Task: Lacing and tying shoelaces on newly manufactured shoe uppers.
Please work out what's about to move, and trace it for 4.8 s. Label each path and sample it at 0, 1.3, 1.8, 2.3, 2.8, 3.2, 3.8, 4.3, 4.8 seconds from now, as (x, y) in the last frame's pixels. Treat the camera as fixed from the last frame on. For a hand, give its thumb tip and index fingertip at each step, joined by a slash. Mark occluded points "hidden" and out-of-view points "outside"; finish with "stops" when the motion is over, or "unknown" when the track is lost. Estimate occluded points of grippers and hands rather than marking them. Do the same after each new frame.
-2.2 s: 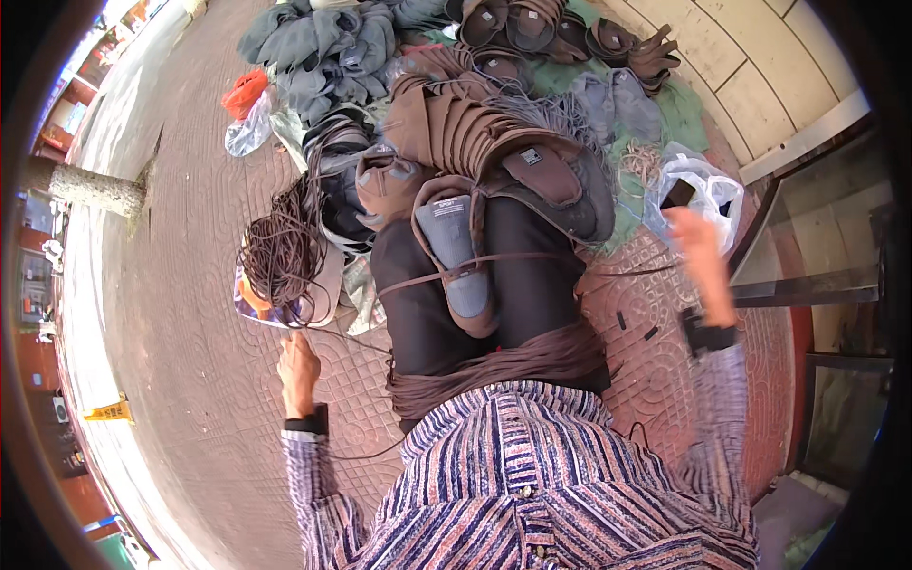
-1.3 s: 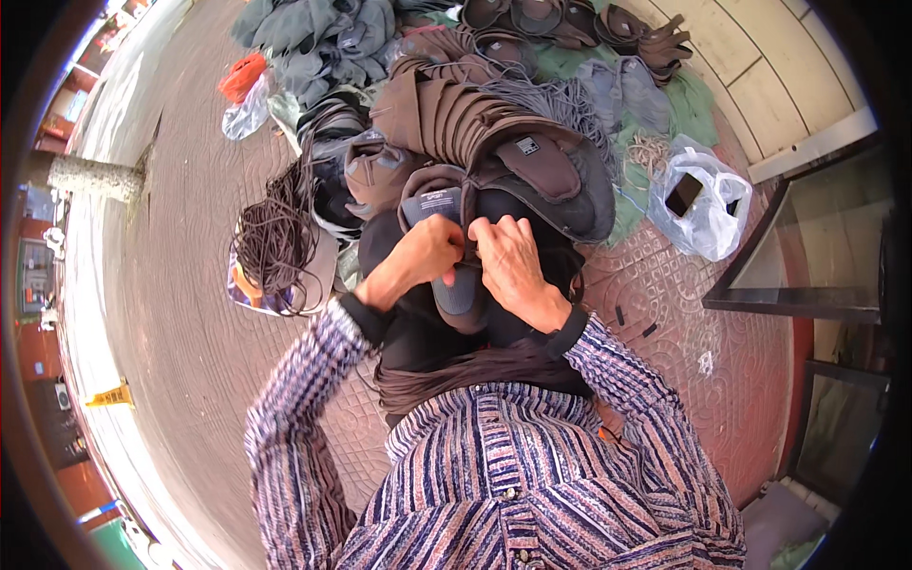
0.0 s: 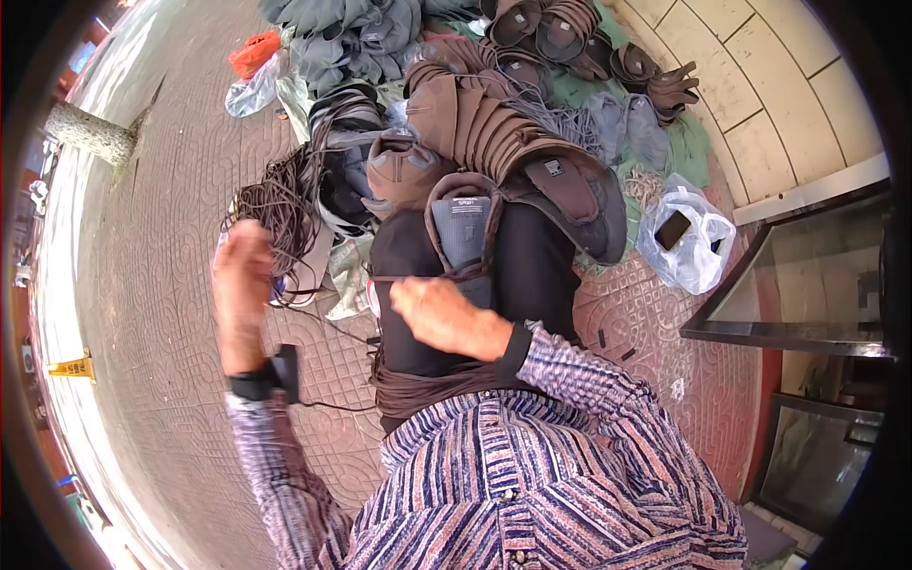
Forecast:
brown shoelace: (428, 279) (455, 276) (464, 268) (463, 263) (465, 260) (463, 260) (464, 260) (469, 264) (471, 264)
left hand: (245, 234)/(251, 230) (438, 264)/(434, 257) (385, 275)/(385, 250) (411, 257)/(399, 240) (440, 281)/(435, 281) (438, 264)/(437, 251) (435, 267)/(445, 244) (442, 254)/(450, 240) (466, 245)/(469, 238)
right hand: (397, 314)/(405, 308) (456, 254)/(452, 250) (634, 160)/(631, 160) (664, 178)/(660, 169) (697, 191)/(694, 182) (695, 197)/(692, 186) (633, 208)/(634, 200) (499, 251)/(501, 252) (489, 255)/(493, 247)

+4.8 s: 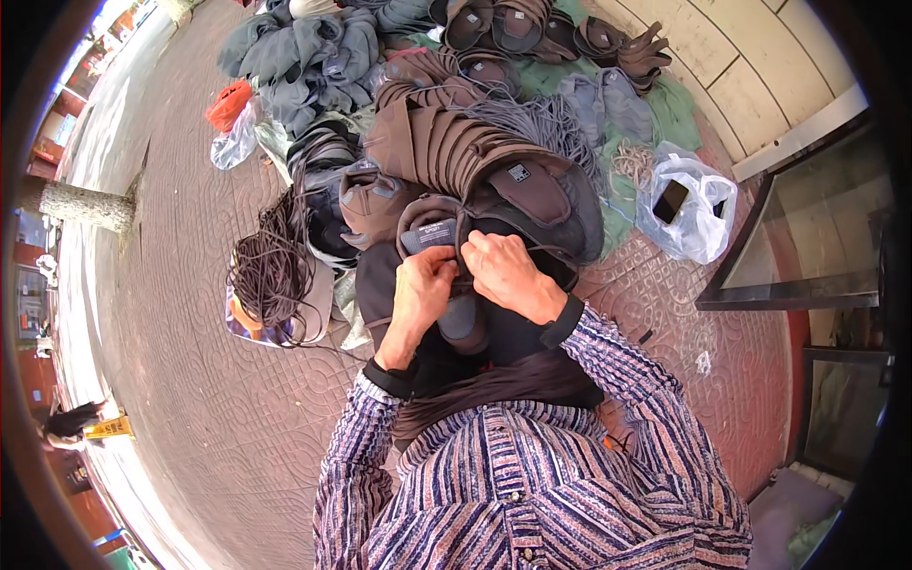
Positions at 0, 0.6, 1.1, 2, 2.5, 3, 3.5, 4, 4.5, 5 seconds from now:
brown and blue-grey shoe upper: (447, 271) (445, 273) (446, 275) (412, 299) (450, 271) (445, 272) stops
brown shoelace: (457, 281) (458, 282) (444, 291) (376, 306) (441, 283) (448, 285) stops
left hand: (449, 263)/(452, 255) (444, 258)/(445, 255) (389, 250)/(389, 255) (132, 247)/(156, 256) (433, 239)/(441, 223) (436, 239)/(446, 224) (431, 268)/(446, 221) (435, 267)/(445, 221) (420, 228)/(421, 215) (435, 264)/(425, 259)
right hand: (473, 269)/(476, 261) (477, 263)/(476, 244) (480, 285)/(486, 274) (347, 236)/(332, 228) (618, 155)/(609, 148) (466, 259)/(463, 250) (460, 255)/(456, 249) (460, 260)/(453, 248) (405, 304)/(404, 296) (472, 273)/(474, 267)

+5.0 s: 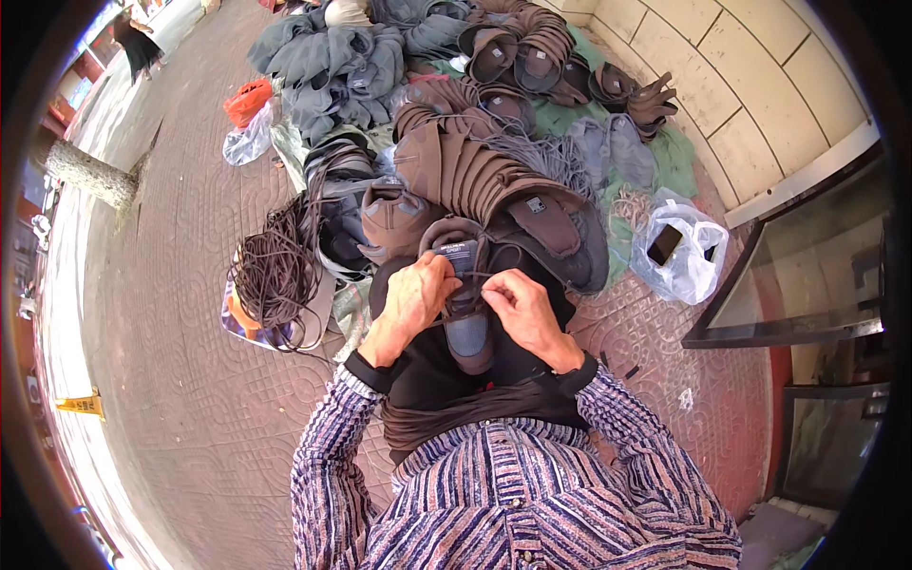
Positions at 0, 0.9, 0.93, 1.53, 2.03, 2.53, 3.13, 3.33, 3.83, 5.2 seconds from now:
brown shoelace: (465, 306) (455, 305) (455, 306) (461, 305) (460, 304) (422, 308) (454, 313) (416, 326) (425, 373) (462, 314)
left hand: (454, 282)/(445, 275) (424, 279)/(413, 291) (423, 280)/(412, 290) (407, 291)/(404, 289) (413, 294)/(408, 287) (267, 327)/(270, 314) (406, 331)/(406, 328) (326, 349)/(333, 344) (237, 381)/(236, 377) (445, 306)/(439, 305)
right hand: (490, 293)/(493, 288) (515, 327)/(510, 295) (512, 348)/(507, 309) (486, 272)/(472, 261) (476, 277)/(482, 274) (416, 290)/(423, 286) (465, 244)/(459, 245) (421, 331)/(422, 330) (429, 383)/(435, 373) (464, 322)/(457, 298)

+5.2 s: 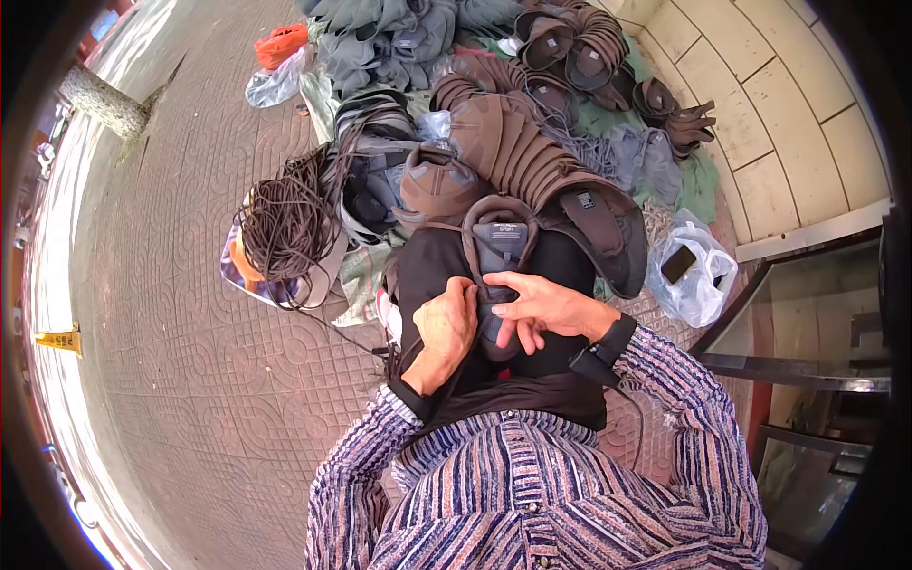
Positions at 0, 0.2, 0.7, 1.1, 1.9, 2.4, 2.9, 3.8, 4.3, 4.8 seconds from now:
brown shoelace: (490, 298) (490, 296) (488, 295) (493, 296) (502, 289) (505, 286) (485, 284) (504, 288) (505, 291) (498, 285)
left hand: (474, 287)/(467, 285) (471, 286)/(464, 288) (469, 294)/(462, 294) (480, 290)/(474, 294) (467, 298)/(470, 298) (460, 297)/(464, 286) (466, 291)/(482, 276) (519, 313)/(511, 278) (502, 274)/(504, 264) (441, 259)/(447, 265)
right hand: (501, 308)/(489, 281) (505, 307)/(487, 282) (504, 300)/(489, 280) (500, 277)/(493, 282) (553, 213)/(539, 203) (761, 250)/(758, 241) (789, 273)/(791, 264) (521, 289)/(526, 279) (527, 285)/(526, 263) (526, 281)/(535, 279)

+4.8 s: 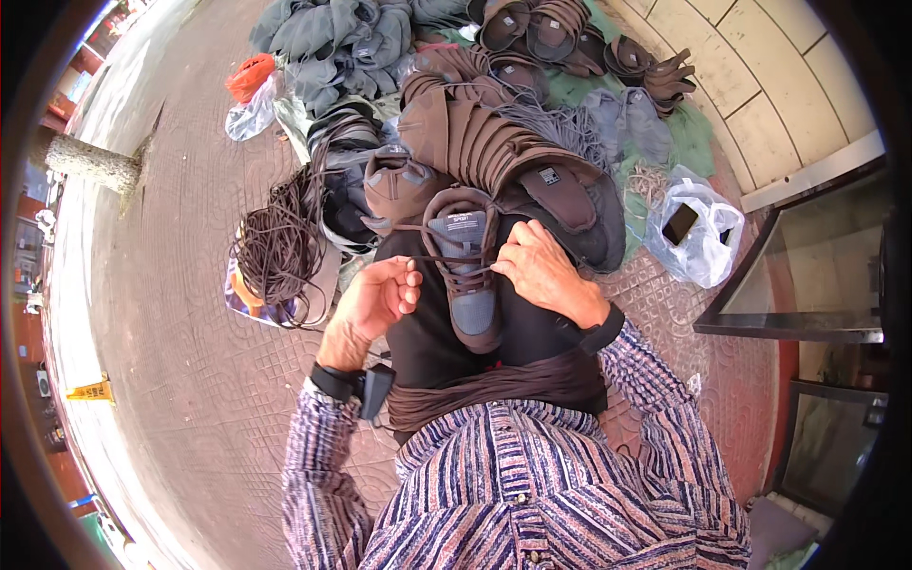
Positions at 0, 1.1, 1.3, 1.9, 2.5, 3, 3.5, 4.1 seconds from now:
left hand: (405, 262)/(412, 266) (144, 264)/(144, 242) (236, 248)/(248, 229) (435, 266)/(433, 266) (438, 263)/(438, 269) (375, 291)/(365, 251) (414, 269)/(409, 247) (143, 335)/(208, 269)
right hand: (497, 269)/(508, 266) (468, 252)/(461, 239) (409, 331)/(401, 312) (460, 268)/(449, 247) (460, 256)/(450, 259) (495, 178)/(490, 186) (690, 159)/(687, 155) (413, 205)/(421, 186)

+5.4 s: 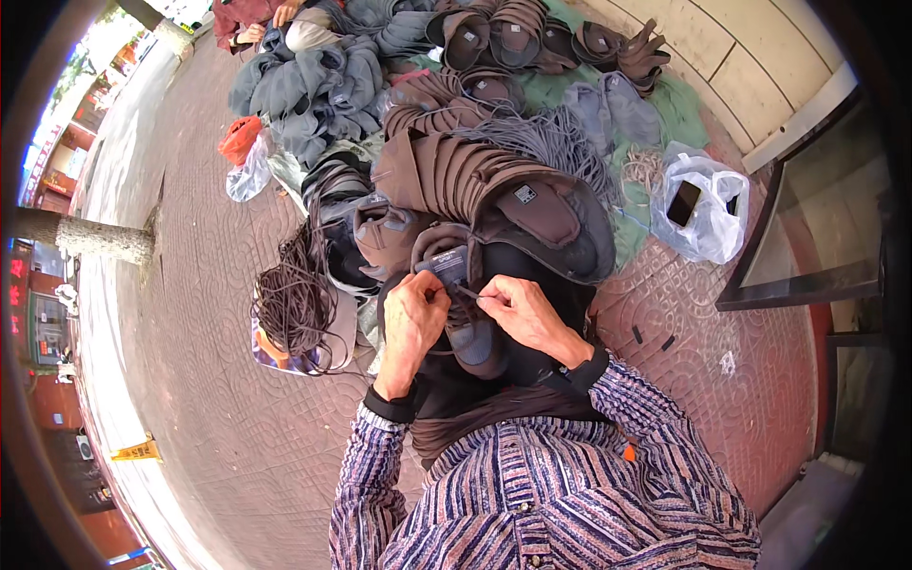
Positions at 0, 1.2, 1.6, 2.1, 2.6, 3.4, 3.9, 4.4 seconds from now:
brown shoelace: (463, 306) (468, 308) (463, 308) (468, 302) (465, 313) (468, 306) (460, 303) (495, 280)
left hand: (439, 292)/(435, 285) (448, 279)/(443, 240) (447, 284)/(450, 250) (438, 277)/(453, 250) (441, 294)/(437, 284) (451, 292)/(443, 288) (400, 302)/(406, 309) (488, 279)/(486, 271)
right hand: (482, 302)/(487, 300) (472, 268)/(467, 257) (478, 279)/(473, 271) (692, 170)/(691, 168) (472, 284)/(478, 271) (480, 270)/(492, 260) (511, 261)/(523, 257) (688, 246)/(689, 241)

